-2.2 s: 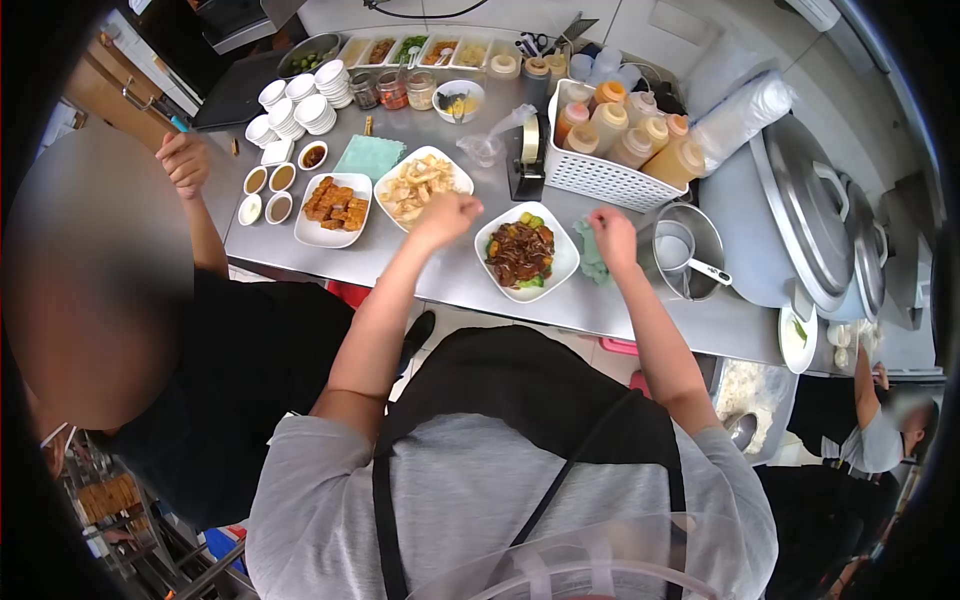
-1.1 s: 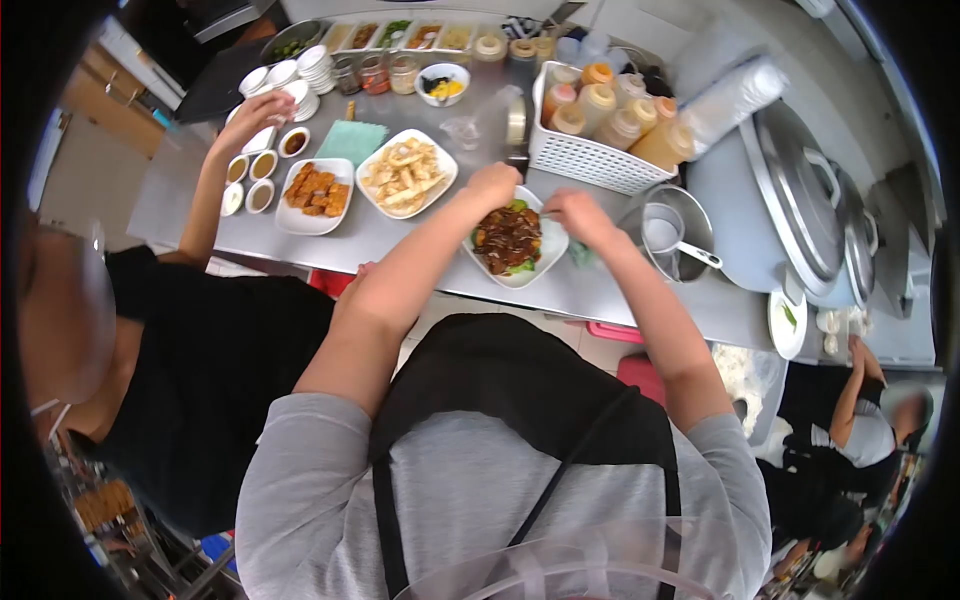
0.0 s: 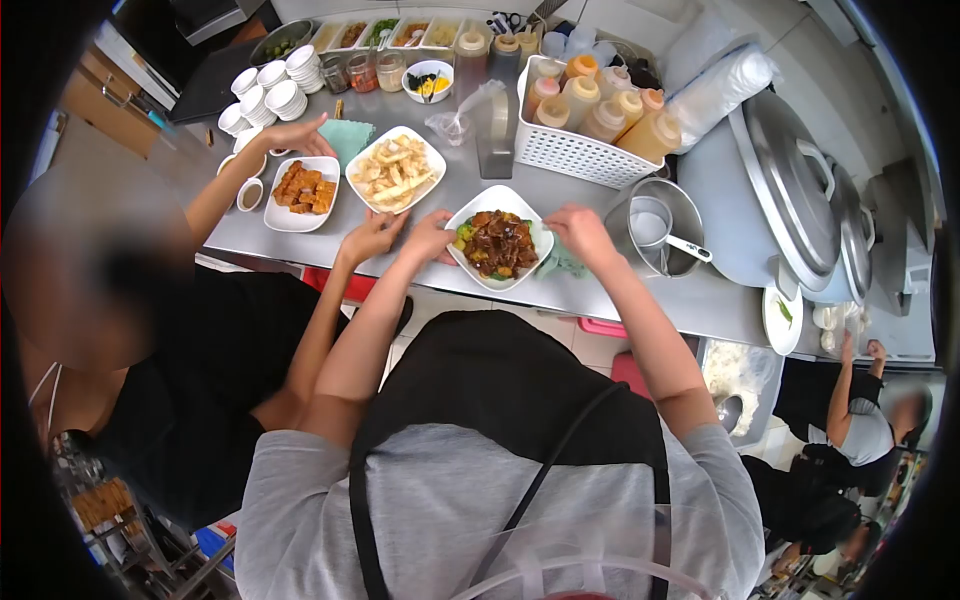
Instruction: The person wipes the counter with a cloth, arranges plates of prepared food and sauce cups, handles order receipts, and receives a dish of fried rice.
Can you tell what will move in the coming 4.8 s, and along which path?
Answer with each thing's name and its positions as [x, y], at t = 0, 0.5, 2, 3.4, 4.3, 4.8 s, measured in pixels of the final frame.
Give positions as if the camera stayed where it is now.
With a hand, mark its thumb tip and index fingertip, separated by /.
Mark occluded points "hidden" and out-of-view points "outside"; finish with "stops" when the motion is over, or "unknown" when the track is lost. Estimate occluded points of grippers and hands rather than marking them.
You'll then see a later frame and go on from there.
white bowl of beef and broccoli: [498, 240] [494, 235] [524, 219] [497, 213] stops
green wiping cloth: [562, 261] [545, 283] [528, 303] [639, 320] [560, 216] [555, 263]
left hand: [454, 237]/[457, 224] [457, 253]/[467, 227] [482, 245]/[493, 215] [467, 237]/[468, 213] [437, 248]/[445, 248] [419, 243]/[428, 241]
right hand: [554, 225]/[556, 223] [545, 286]/[543, 259] [569, 251]/[543, 246] [639, 342]/[644, 319] [549, 220]/[558, 194] [547, 272]/[552, 243]

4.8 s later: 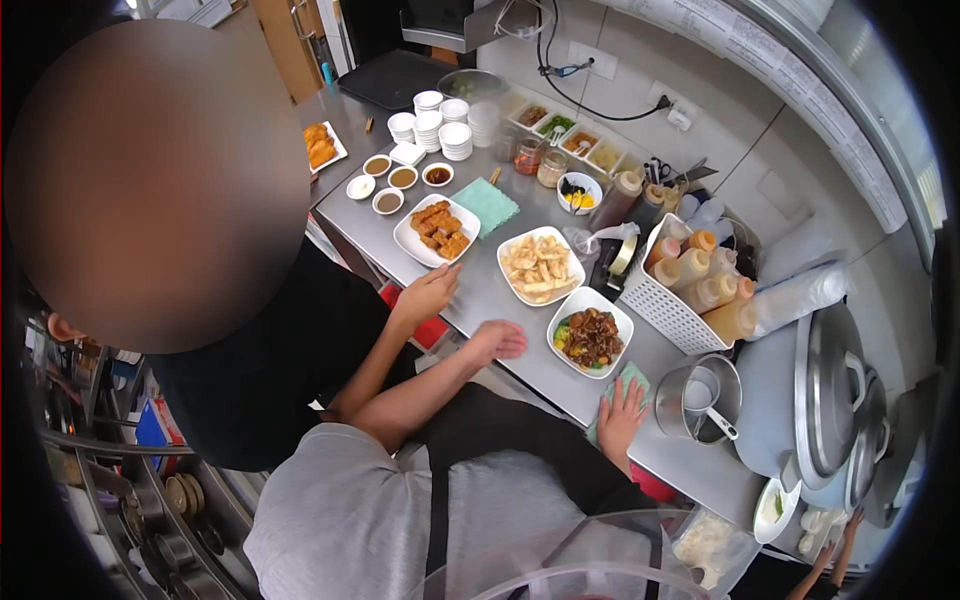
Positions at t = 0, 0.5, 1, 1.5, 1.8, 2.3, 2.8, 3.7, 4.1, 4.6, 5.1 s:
white bowl of beef and broccoli: [588, 334] [588, 334] [588, 334] [588, 334] [588, 334] [588, 334] [588, 334] [592, 354] [591, 345] [509, 280] [502, 266]
green wiping cloth: [624, 396] [626, 392] [628, 388] [629, 386] [629, 387] [628, 389] [627, 392] [621, 426] [577, 407] [629, 376] [627, 350]
white bowl of pale fried strips: [540, 265] [540, 265] [523, 225] [524, 205] stops
left hand: [518, 329]/[524, 330] [524, 296]/[531, 288] [516, 254]/[519, 248] [541, 228]/[547, 224] [567, 73]/[565, 31] [586, 38]/outside [594, 163]/[594, 160] [558, 350]/[570, 342] [550, 348]/[565, 338] [473, 295]/[480, 281] [480, 315]/[484, 311]

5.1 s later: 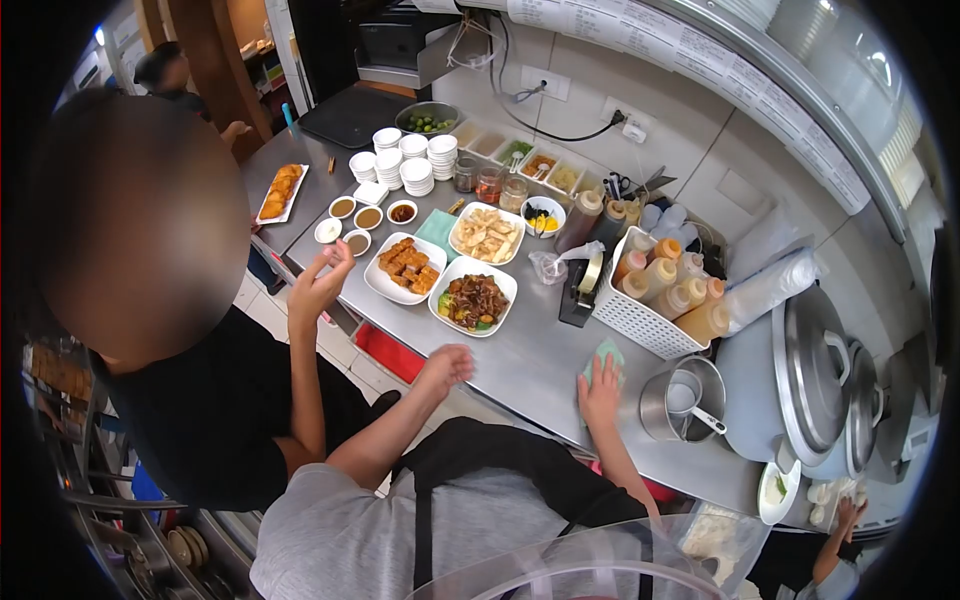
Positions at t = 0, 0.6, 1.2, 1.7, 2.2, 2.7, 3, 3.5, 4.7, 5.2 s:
green wiping cloth: [605, 364] [577, 393] [653, 464] [609, 438] [558, 405] [631, 443] [604, 386] [525, 372] [599, 387] [599, 385]
white bowl of golden fried pieces: [405, 268] [405, 268] [405, 268] [405, 268] [405, 268] [405, 268] [405, 268] [405, 268] [400, 256] [523, 293]
left hand: [457, 348]/[460, 344] [548, 381]/[551, 383] [561, 395]/[561, 399] [536, 387]/[538, 389] [557, 386]/[559, 390] [562, 388]/[562, 390] [545, 383]/[546, 385] [460, 333]/[465, 345] [396, 284]/[390, 274] [485, 312]/[495, 295]
right hand: [582, 379]/[599, 356] [569, 418]/[572, 397] [646, 481]/[654, 467] unknown

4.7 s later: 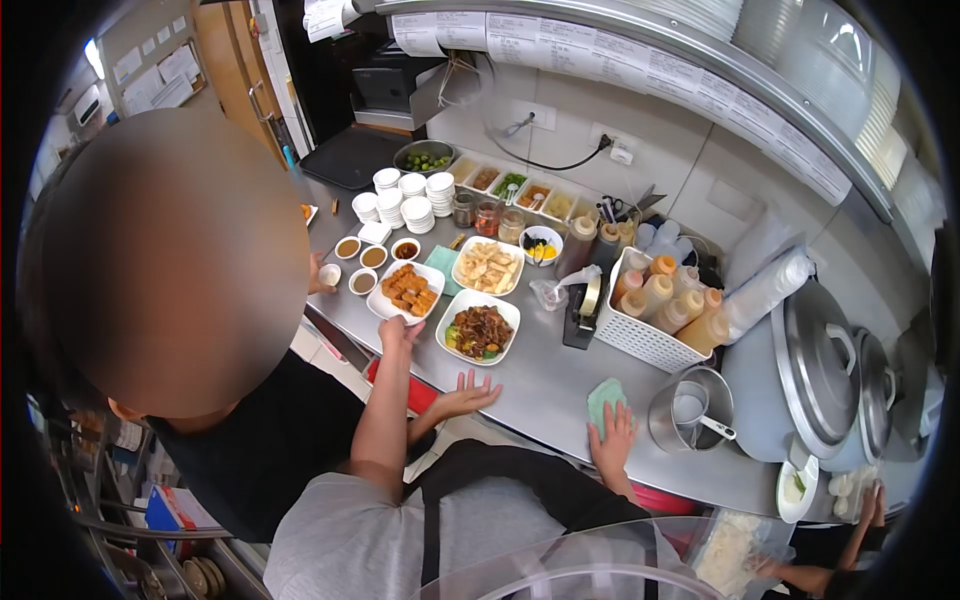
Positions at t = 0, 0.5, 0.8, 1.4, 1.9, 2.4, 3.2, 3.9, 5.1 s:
white bowl of golden fried pieces: [406, 292] [525, 321] [565, 388] stops
wooden clothespin: [333, 207] [333, 207] [333, 207] [333, 207] [333, 207] [333, 207] [333, 207] [333, 207] [332, 182]
left hand: [404, 319]/[398, 310] [489, 340]/[498, 324] [531, 393]/[542, 383] [528, 390]/[529, 375] [453, 340]/[461, 337] [437, 341]/[442, 338] [531, 379]/[532, 377] [318, 187]/[313, 187] [335, 180]/[325, 174]
right hand: [591, 427]/[609, 405] [593, 425]/[609, 405] [603, 426]/[611, 408] [602, 419]/[611, 399] [588, 418]/[585, 408] [609, 418]/[614, 400] [601, 425]/[603, 406] stops

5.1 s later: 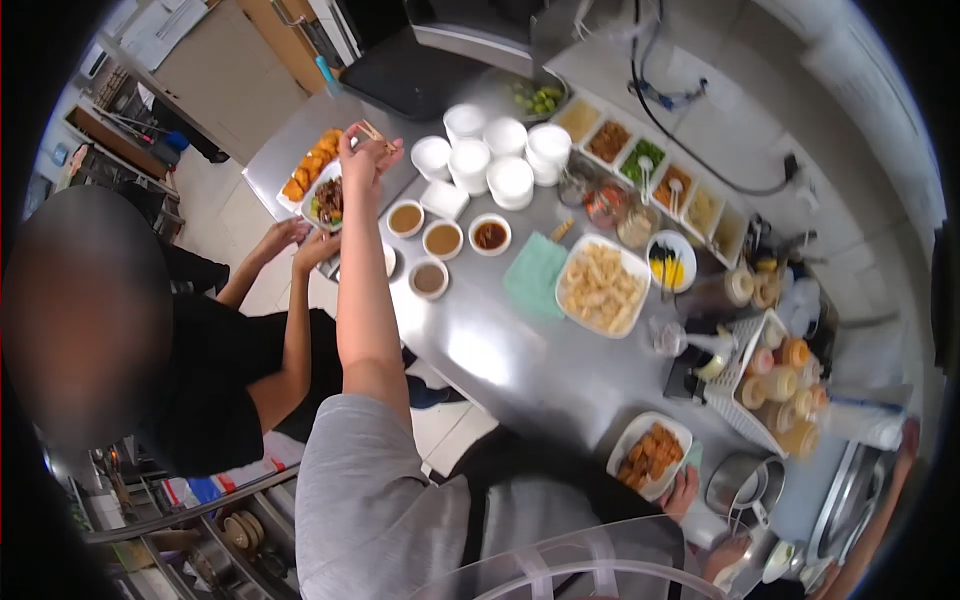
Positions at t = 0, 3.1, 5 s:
left hand: [381, 137]/[365, 124] [622, 437]/[630, 421] [451, 271]/[447, 269]

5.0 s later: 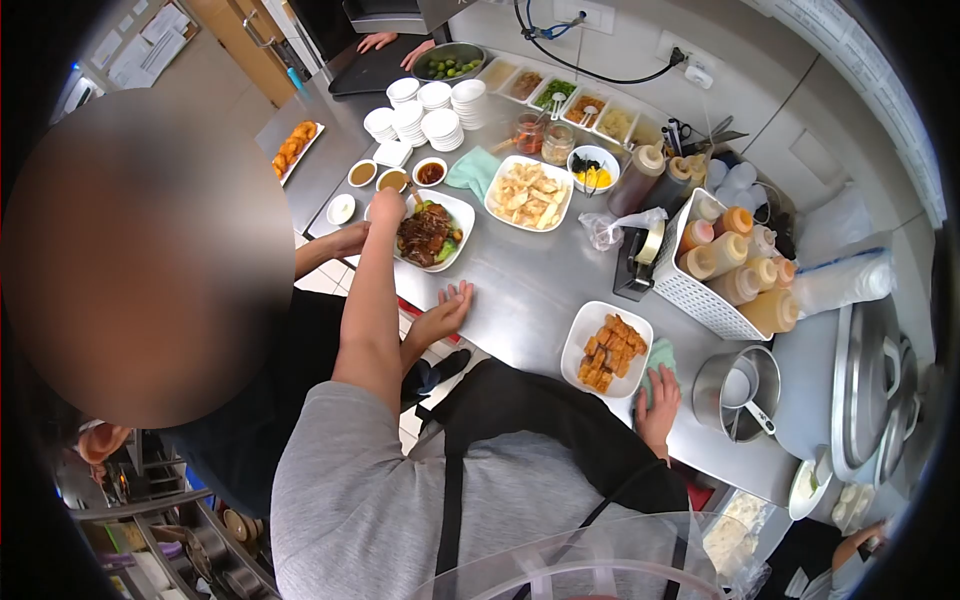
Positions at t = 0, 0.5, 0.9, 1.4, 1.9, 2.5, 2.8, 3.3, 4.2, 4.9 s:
green wiping cloth: [658, 364] [659, 364] [660, 364] [661, 369] [673, 339] [670, 393] [674, 394] [674, 394] [670, 392] [685, 362]
white bowl of pale fried strips: [528, 193] [528, 193] [528, 193] [528, 193] [527, 194] [527, 194] [528, 193] [525, 199] [525, 200] [525, 216]
left hand: [399, 204]/[397, 204] [383, 193]/[381, 192] [379, 186]/[376, 184] [486, 202]/[482, 202] [500, 209]/[501, 204] [495, 209]/[499, 204] [493, 208]/[495, 196] [490, 215]/[494, 200] [489, 213]/[492, 213] [485, 224]/[491, 219]
right hand: [646, 391]/[653, 372] [645, 390]/[652, 371] [646, 391]/[653, 372] [646, 394]/[655, 376] [651, 353]/[667, 331] [665, 398]/[678, 381] [630, 398]/[632, 377] [632, 389]/[634, 373] [668, 387]/[671, 377] [629, 386]/[635, 366]

